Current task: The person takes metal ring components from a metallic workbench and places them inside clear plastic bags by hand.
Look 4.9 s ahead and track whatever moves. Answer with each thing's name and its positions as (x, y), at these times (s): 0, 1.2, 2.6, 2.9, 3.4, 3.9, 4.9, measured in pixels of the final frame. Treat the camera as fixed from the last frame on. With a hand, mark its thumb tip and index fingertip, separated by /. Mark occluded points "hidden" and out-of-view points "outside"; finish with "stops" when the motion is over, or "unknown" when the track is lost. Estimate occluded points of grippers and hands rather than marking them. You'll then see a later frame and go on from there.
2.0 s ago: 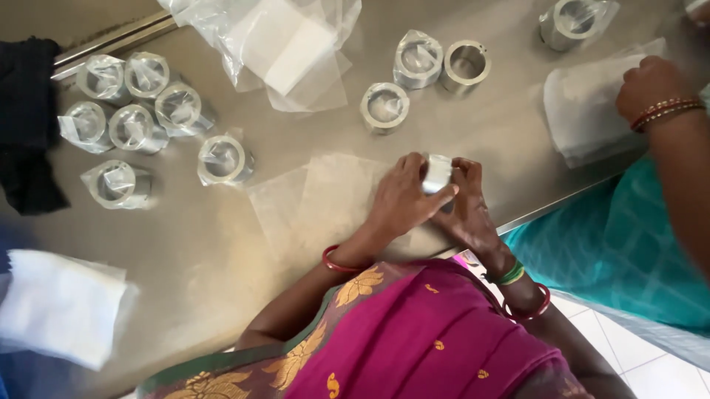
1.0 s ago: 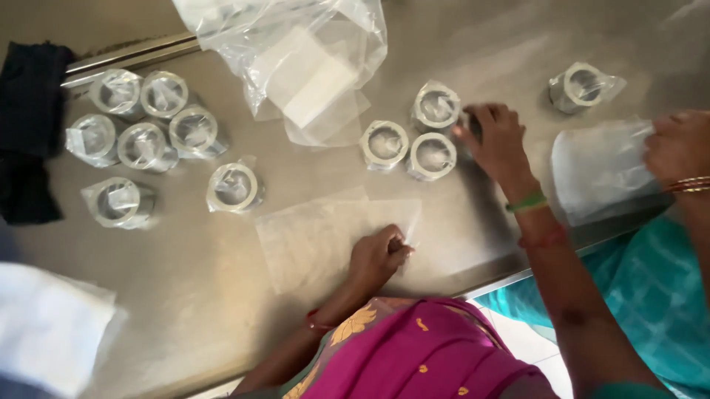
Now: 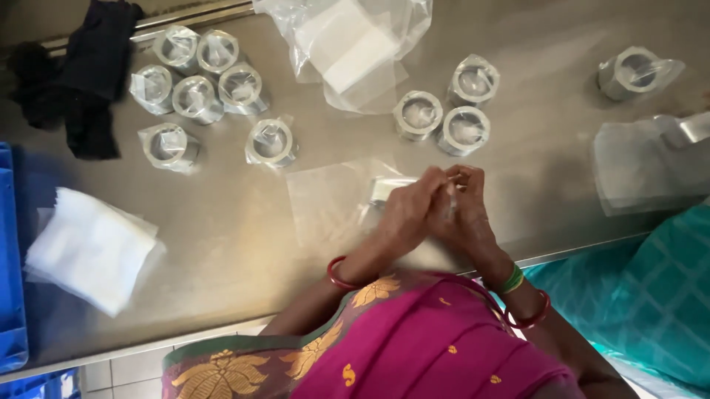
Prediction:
shiny metal ring: (390, 193) (481, 198) hidden hidden hidden hidden (453, 206)
clear plastic bag: (366, 199) (477, 196) hidden hidden hidden hidden hidden
spare clear plastic bag: (330, 206) (360, 207) (270, 234) (231, 234) (198, 246) hidden hidden
stack of white plastic bags: (92, 249) (92, 249) (92, 249) (147, 269) (150, 260) (145, 267) (213, 258)
left hand: (440, 192)/(437, 187) (354, 187)/(344, 175) (159, 290)/(127, 289) (101, 241)/(88, 243) (120, 210)/(104, 223) (155, 255)/(119, 244) (169, 275)/(162, 235)
right hand: (429, 200)/(437, 177) (476, 184)/(480, 181) (288, 244)/(275, 230) (228, 250)/(219, 223) (182, 270)/(183, 236) (176, 274)/(171, 244) (297, 231)/(274, 217)

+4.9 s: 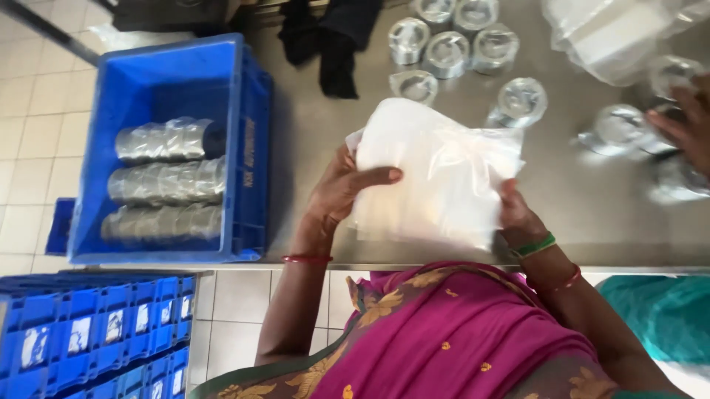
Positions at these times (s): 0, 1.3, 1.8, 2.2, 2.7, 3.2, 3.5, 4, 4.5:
stack of white plastic bags: (433, 177) outside outside outside (612, 305) (573, 295) (611, 288) (684, 201) (689, 69)
right hand: (495, 183)/(464, 163) (678, 334)/(686, 300) (696, 351)/(697, 331) (706, 366)/outside (620, 357)/(615, 322) (604, 328)/(580, 303) (666, 332)/(623, 297) (687, 258)/(701, 229) (687, 116)/(685, 109)

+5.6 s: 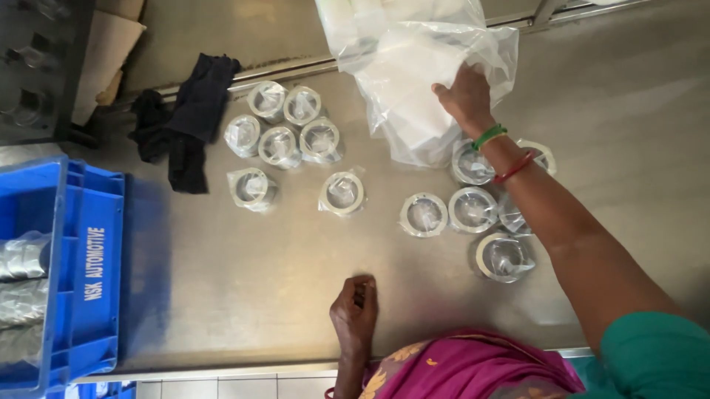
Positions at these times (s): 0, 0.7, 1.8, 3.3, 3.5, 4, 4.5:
stack of white plastic bags: (419, 89) (454, 101) stops
metal ring in clear bag: (266, 100) (266, 100) (266, 100) (315, 162) (326, 178) (338, 160) (377, 176)
metal ring in clear bag: (244, 135) (244, 135) (244, 135) (286, 206) (314, 231) (359, 234) (359, 234)
metal ring in clear bag: (280, 146) (280, 146) (280, 146) (336, 198) (362, 212) (420, 224) (420, 224)
metal ring in clear bag: (253, 188) (253, 188) (253, 188) (330, 244) (356, 274) (377, 265) (425, 262)
left hand: (371, 282)/(369, 280) (381, 279)/(378, 280) (293, 254)/(308, 269) (345, 183)/(327, 163) (363, 196)/(334, 178) (333, 167)/(313, 134) (395, 170)/(395, 142)
right hand: (433, 86)/(459, 68) (523, 134)/(528, 120) (518, 183)/(518, 171) (482, 309)/(494, 308) (481, 304)/(491, 303) (368, 330)/(387, 284) (397, 267)/(410, 245)

